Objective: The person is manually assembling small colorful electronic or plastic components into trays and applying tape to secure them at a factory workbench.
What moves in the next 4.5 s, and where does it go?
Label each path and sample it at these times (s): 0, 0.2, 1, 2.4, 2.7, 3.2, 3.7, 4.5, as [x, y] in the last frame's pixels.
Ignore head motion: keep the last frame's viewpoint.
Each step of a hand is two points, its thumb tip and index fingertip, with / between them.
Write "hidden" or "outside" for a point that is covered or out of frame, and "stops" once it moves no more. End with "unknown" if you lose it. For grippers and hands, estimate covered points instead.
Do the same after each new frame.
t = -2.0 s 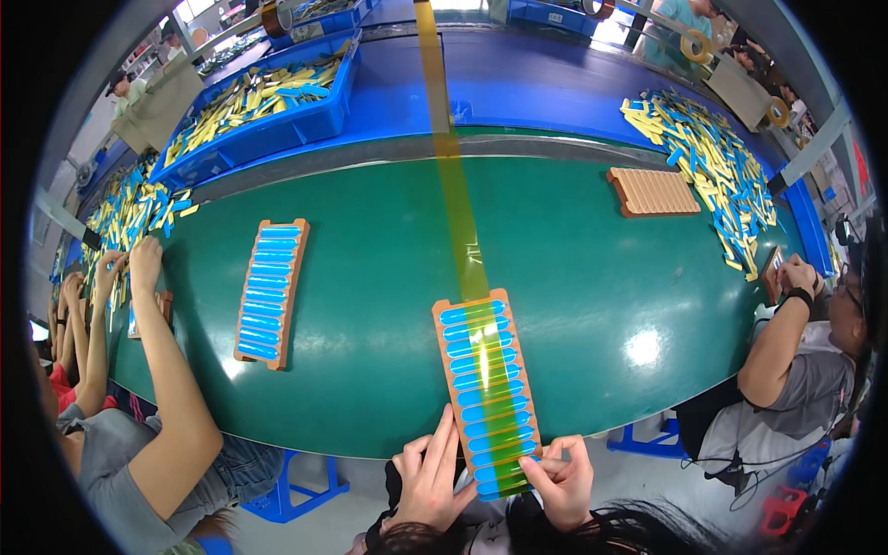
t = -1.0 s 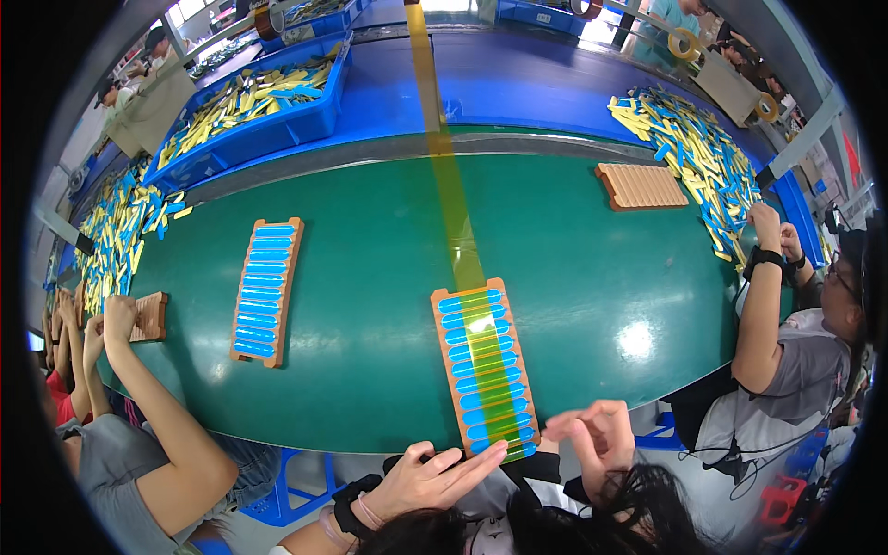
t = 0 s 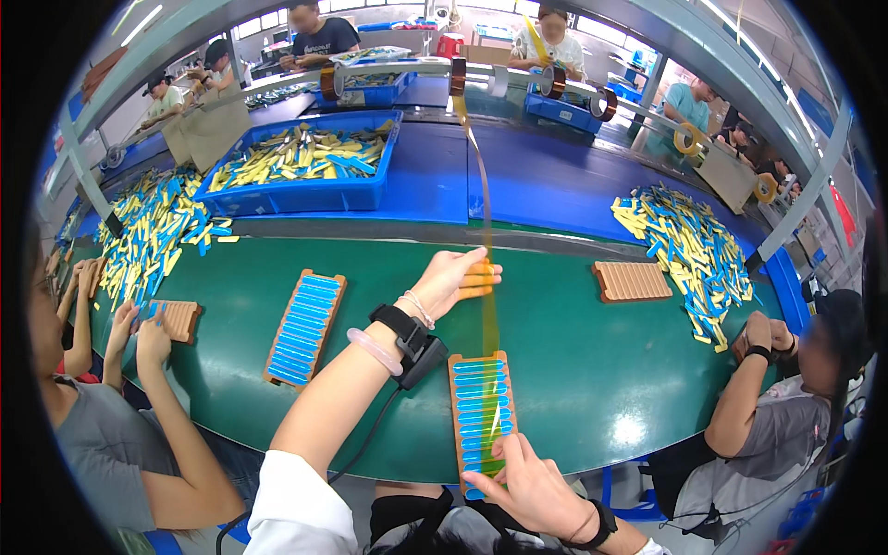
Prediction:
brown grooved tray: [484, 416] [484, 416] [484, 416] [591, 308] [639, 270] [617, 238] stops
brown grooved tray: [304, 327] [304, 327] [304, 327] [304, 327] [304, 327] [308, 327] [423, 366] [474, 374]
amber tape strip with blue pieces: [490, 312] [489, 311] [484, 313] [446, 330] [446, 330] [446, 330] [535, 337] [491, 352]
left hand: [485, 249]/[490, 262] [483, 242]/[496, 254] [487, 251]/[499, 257] [386, 380]/[370, 339] [314, 413]/[257, 367] [319, 391]/[259, 345] [444, 430]/[376, 382] [457, 448]/[446, 413]
right hand: [469, 476]/[504, 450] [467, 477]/[505, 449] [463, 436]/[501, 410] [579, 322]/[563, 265] [612, 273]/[604, 232] [451, 348]/[479, 344] [546, 356]/[531, 362] [505, 510]/[501, 502]

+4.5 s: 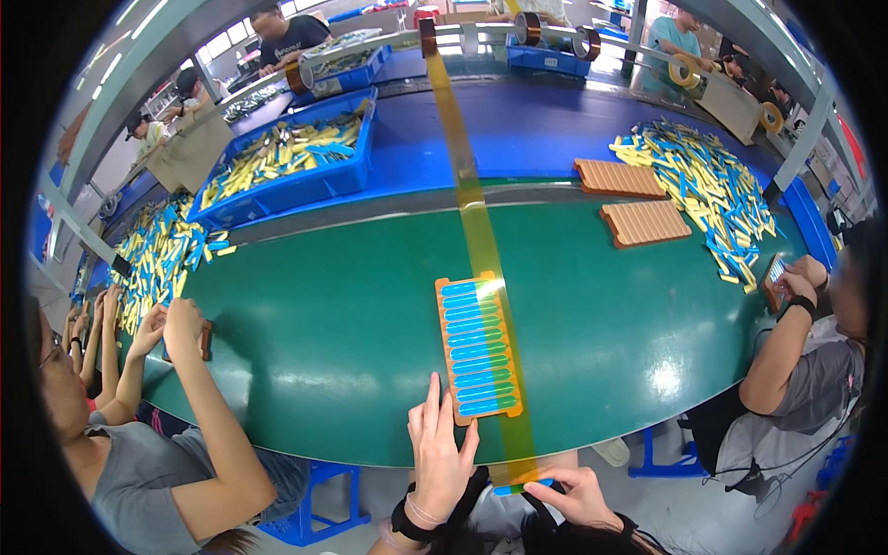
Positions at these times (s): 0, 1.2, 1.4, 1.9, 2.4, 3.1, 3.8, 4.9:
brown grooved tray: [477, 347] [503, 386] [503, 386] [503, 386] [503, 386] [503, 386] [503, 386] [359, 287]
amber tape strip with blue pieces: [497, 319] [491, 302] [488, 304] [491, 302] [482, 298] [500, 283] [485, 282] [530, 299]
left hand: [473, 426]/[455, 392] [489, 473]/[501, 450] [493, 485]/[524, 471] [490, 479]/[520, 465] [477, 417]/[485, 407] [477, 234]/[488, 235] [480, 245]/[485, 246] [355, 286]/[369, 263]
right hand: [530, 488]/[527, 479] [539, 465]/[565, 454] [540, 467]/[566, 455] [582, 439]/[594, 437] [502, 445]/[538, 423] [481, 432]/[525, 405] [463, 288]/[498, 264] [605, 407]/[610, 361]

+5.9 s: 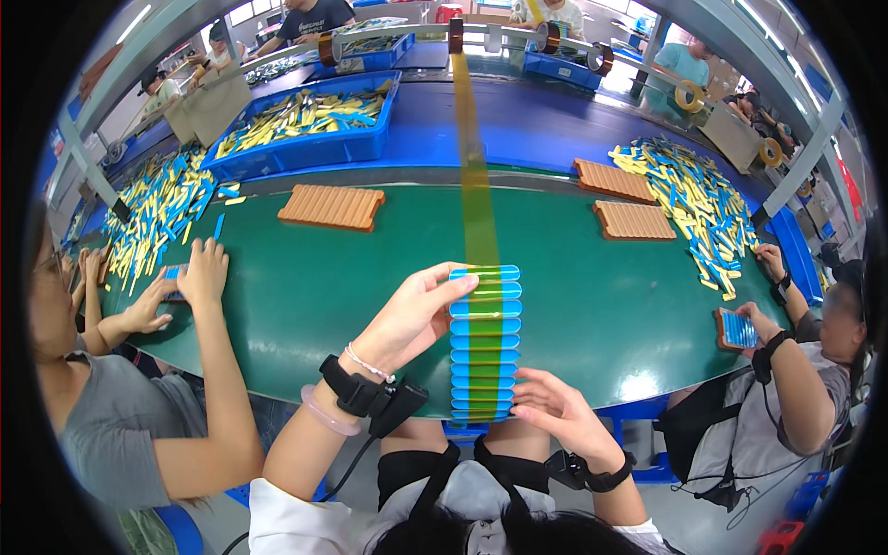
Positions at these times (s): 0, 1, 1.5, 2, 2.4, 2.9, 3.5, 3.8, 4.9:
brown grooved tray: [737, 330] [737, 330] [737, 330] [737, 330] [737, 330] [651, 321] [609, 346] [573, 349] [464, 292]
amber tape strip with blue pieces: [483, 298] [492, 297] [498, 298] [492, 307] [487, 303] [487, 303] [483, 297] [448, 285] [464, 296]
left hand: [473, 282]/[484, 277] [250, 332]/[266, 338] [315, 364]/[331, 365] [580, 470]/[578, 461] [520, 458]/[519, 448] [469, 343]/[457, 319] [491, 280]/[494, 295] [449, 261]/[462, 269] [465, 291]/[463, 298]
right hand: [518, 413]/[514, 370] [582, 439]/[567, 371] [574, 406]/[562, 353] [536, 408]/[537, 363] [665, 389]/[681, 357] [666, 387]/[690, 331] [624, 411]/[665, 361] [589, 416]/[635, 365] [482, 294]/[475, 296]

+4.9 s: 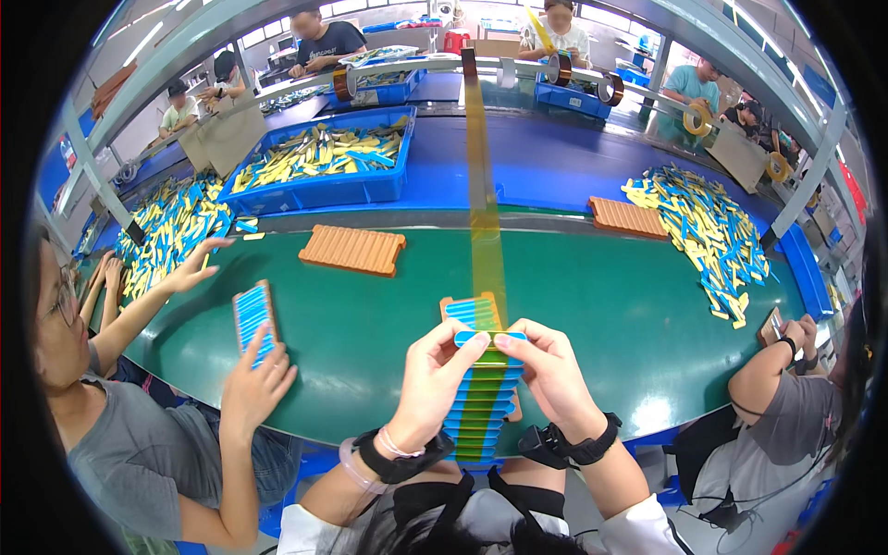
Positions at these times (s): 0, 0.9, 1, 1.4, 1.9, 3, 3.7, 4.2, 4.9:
brown grooved tray: [475, 322] [475, 322] [475, 322] [475, 322] [475, 322] [475, 322] [485, 362] [505, 419] [515, 404]
amber tape strip with blue pieces: [487, 340] [535, 328] [535, 329] [536, 331] [538, 331] [541, 328] [515, 346] [515, 340] [511, 335]
left hand: [491, 342]/[490, 349] [504, 396]/[492, 327] [504, 394]/[490, 325] [496, 372]/[478, 302] [500, 377]/[490, 310] [501, 378]/[499, 314] [475, 441]/[461, 406] [492, 503]/[472, 456] [509, 481]/[483, 443]
right hand: [508, 344]/[501, 346] [582, 473]/[582, 468] [581, 472]/[584, 467] [583, 474]/[588, 469] [581, 477]/[583, 471] [574, 485]/[573, 476] [531, 493]/[539, 485] [543, 488]/[558, 475] [539, 480]/[563, 474]

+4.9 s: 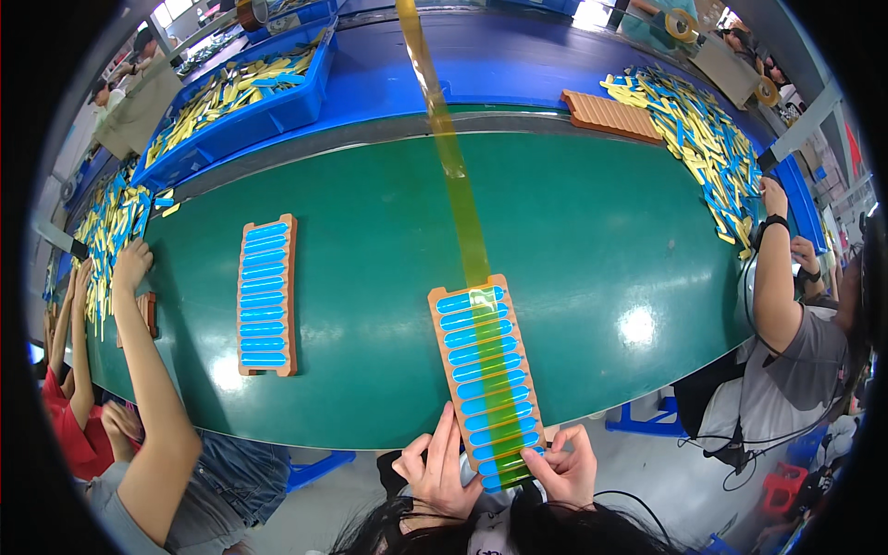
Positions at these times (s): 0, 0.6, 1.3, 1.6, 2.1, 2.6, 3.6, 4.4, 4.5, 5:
brown grooved tray: [486, 372] [488, 366] [488, 366] [488, 366] [488, 366] [488, 366] [494, 350] [659, 184] stops
brown grooved tray: [266, 294] [266, 294] [266, 294] [266, 294] [266, 294] [266, 294] [266, 294] [266, 294] [269, 298] [383, 310]
amber tape strip with blue pieces: [476, 266] [465, 260] [461, 252] [464, 253] [451, 232] [462, 236] [395, 261] [412, 279] [412, 279] [538, 257]
left hand: [492, 457]/[454, 416] [473, 476]/[491, 458] [469, 472]/[516, 466] [478, 478]/[518, 459] [443, 157]/[420, 169] [459, 164]/[470, 171] [369, 169]/[402, 182] [308, 370]/[222, 346] [310, 359]/[223, 332] [447, 378]/[332, 337]
right hand: [528, 454]/[556, 443] [528, 452]/[555, 439] [560, 428]/[575, 409] [503, 433]/[535, 412] [480, 450]/[518, 414] [455, 374]/[501, 336] [449, 346]/[476, 264] [478, 262]/[496, 236] [417, 306]/[450, 280] [550, 284]/[536, 291]

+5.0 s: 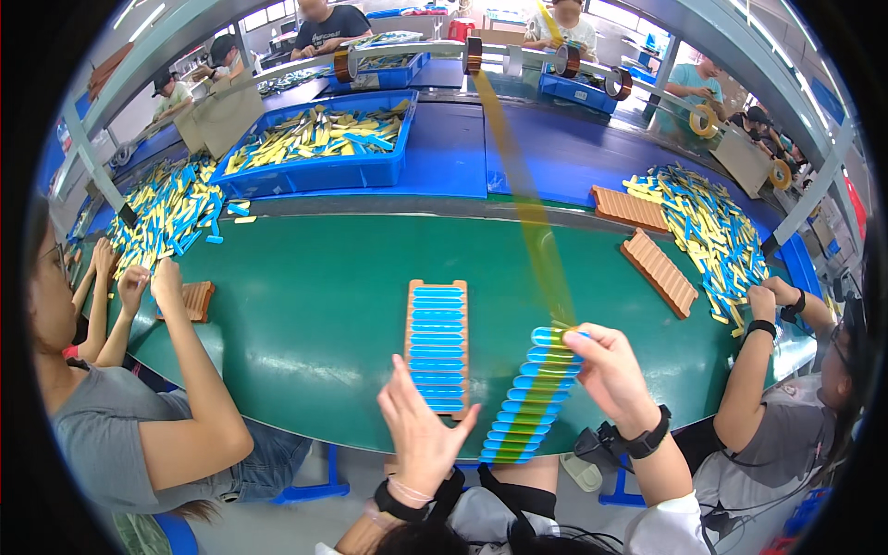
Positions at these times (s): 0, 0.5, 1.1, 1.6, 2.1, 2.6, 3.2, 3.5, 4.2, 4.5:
brown grooved tray: [437, 347] [457, 353] [504, 416] [512, 407] stops
amber tape strip with blue pieces: [559, 319] [517, 334] [507, 332] [507, 327] stops
left hand: [474, 410]/[393, 359] [448, 425]/[428, 385] [489, 503]/[477, 454] [491, 494]/[479, 447] [481, 487]/[499, 467] [485, 495]/[524, 490] [483, 489]/[517, 475] [484, 488]/[512, 471] [480, 489]/[514, 476] [475, 498]/[503, 480]
right hand: [566, 338]/[555, 343] [521, 499]/[525, 490] [526, 493]/[543, 474] [529, 484]/[556, 477] [529, 483]/[558, 476] [543, 478]/[566, 471] [543, 454]/[558, 431] [545, 452]/[560, 427] [540, 463]/[550, 437] [534, 465]/[547, 436]

